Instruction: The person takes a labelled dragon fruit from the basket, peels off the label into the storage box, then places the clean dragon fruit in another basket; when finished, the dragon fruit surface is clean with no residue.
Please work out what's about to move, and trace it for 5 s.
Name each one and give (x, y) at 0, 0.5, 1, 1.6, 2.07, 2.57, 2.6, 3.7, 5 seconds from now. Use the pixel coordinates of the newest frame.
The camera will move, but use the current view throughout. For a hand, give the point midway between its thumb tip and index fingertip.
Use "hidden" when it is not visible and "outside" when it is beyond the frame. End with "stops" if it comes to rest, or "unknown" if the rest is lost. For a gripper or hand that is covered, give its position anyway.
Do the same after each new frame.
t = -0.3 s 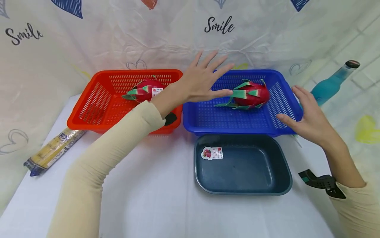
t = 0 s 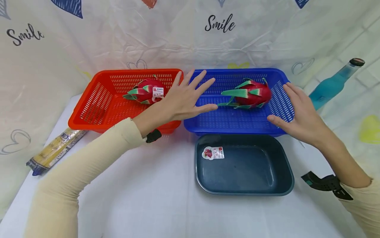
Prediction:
right hand: (283, 102) (251, 99) (223, 99) (190, 86) (165, 65) (147, 56) (146, 55) (148, 74) (147, 85)

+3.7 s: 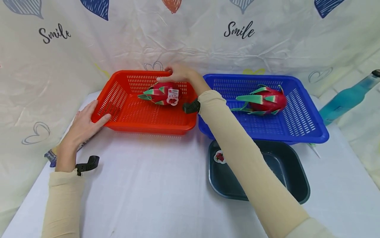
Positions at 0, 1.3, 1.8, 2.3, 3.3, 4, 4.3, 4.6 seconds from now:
red dragon fruit: (162, 94) (161, 96) (161, 96) (161, 96) (160, 96) (154, 94) (152, 90) (155, 94)
white and red fruit label: (173, 97) (173, 97) (173, 97) (173, 97) (170, 100) (165, 100) (164, 99) (171, 106)
right hand: (166, 76) (163, 86) (162, 87) (162, 89) (160, 89) (156, 84) (155, 81) (159, 83)

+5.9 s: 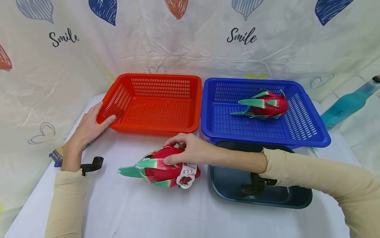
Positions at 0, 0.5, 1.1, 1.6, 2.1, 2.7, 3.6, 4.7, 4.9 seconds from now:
red dragon fruit: (166, 167) (173, 169) (175, 167) stops
left hand: (112, 108) (112, 109) (112, 109) (117, 104) (161, 135) (182, 164) (186, 167) stops
right hand: (170, 154) (174, 158) (176, 156) (178, 154) (184, 159) (193, 162) (198, 167) (198, 163) (197, 163)

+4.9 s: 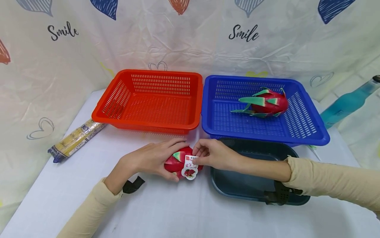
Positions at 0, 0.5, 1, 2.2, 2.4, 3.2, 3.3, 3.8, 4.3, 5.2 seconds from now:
white and red fruit label: (190, 167) (190, 166) (190, 166) (190, 165) (190, 165) (189, 164) (189, 164) (188, 163) (191, 165) (218, 156)
right hand: (198, 160) (198, 160) (198, 160) (199, 159) (199, 159) (199, 157) (198, 157) (198, 157) (200, 155) (230, 148)

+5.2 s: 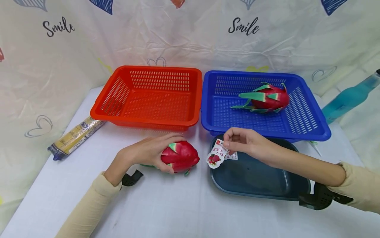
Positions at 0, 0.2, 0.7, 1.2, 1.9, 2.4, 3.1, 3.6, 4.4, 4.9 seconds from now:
white and red fruit label: (217, 153) (225, 156) (251, 171) (249, 176) stops
right hand: (230, 145) (237, 148) (258, 161) (256, 166) (257, 166) (256, 167) (254, 166) (254, 167) (256, 155) (291, 123)

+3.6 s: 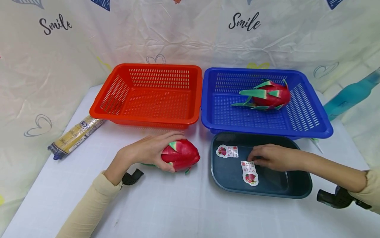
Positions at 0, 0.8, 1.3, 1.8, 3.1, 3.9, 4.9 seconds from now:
red dragon fruit: (176, 155) (176, 155) (176, 155) (175, 155) (176, 156) (177, 156) (184, 160)
left hand: (185, 156) (185, 156) (185, 156) (185, 157) (185, 156) (187, 157) (195, 160)
right hand: (255, 165) (257, 153) (293, 121) (321, 104) (316, 112) stops

